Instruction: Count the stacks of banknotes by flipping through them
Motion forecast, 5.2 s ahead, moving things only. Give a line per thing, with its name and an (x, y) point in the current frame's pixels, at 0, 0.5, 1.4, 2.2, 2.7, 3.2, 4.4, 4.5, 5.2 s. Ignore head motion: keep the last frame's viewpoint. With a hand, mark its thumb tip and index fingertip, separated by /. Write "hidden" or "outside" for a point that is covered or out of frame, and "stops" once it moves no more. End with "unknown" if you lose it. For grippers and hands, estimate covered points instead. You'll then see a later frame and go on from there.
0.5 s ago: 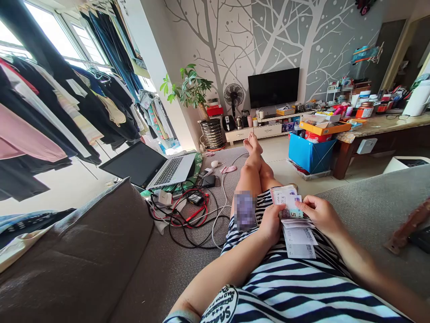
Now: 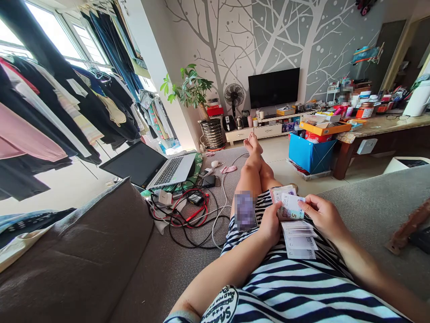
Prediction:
right hand: (298, 203)/(306, 213) (297, 205)/(303, 215) (298, 204)/(298, 211) (301, 205)/(303, 215) (300, 205)/(303, 215) (300, 205)/(301, 212) (297, 201)/(305, 212) (297, 201)/(306, 212) (298, 204)/(302, 213)

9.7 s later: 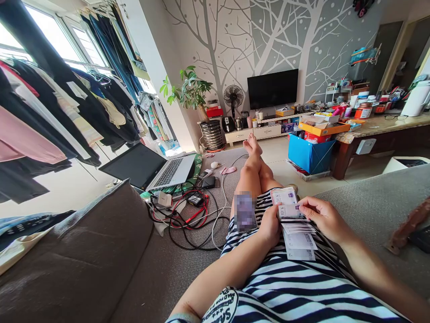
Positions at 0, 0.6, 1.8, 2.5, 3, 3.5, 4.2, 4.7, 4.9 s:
right hand: (298, 207)/(298, 214) (295, 206)/(306, 218) (299, 205)/(305, 211) (296, 208)/(300, 217) (297, 209)/(302, 219) (299, 208)/(299, 215) (295, 209)/(306, 220) (298, 205)/(305, 217) (298, 208)/(303, 218)

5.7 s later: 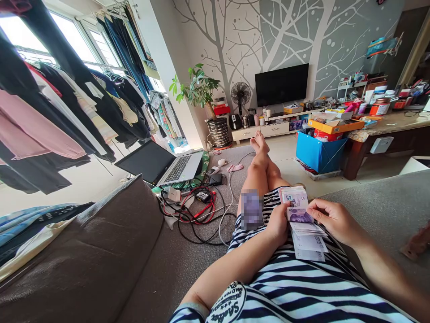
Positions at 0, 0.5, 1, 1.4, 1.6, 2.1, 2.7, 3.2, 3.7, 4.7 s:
right hand: (305, 211)/(308, 220) (304, 212)/(310, 221) (305, 212)/(309, 222) (306, 210)/(306, 217) (307, 210)/(307, 217) (308, 212)/(310, 222) (304, 202)/(313, 212) (306, 207)/(310, 213) (309, 204)/(311, 213) (302, 200)/(311, 210)

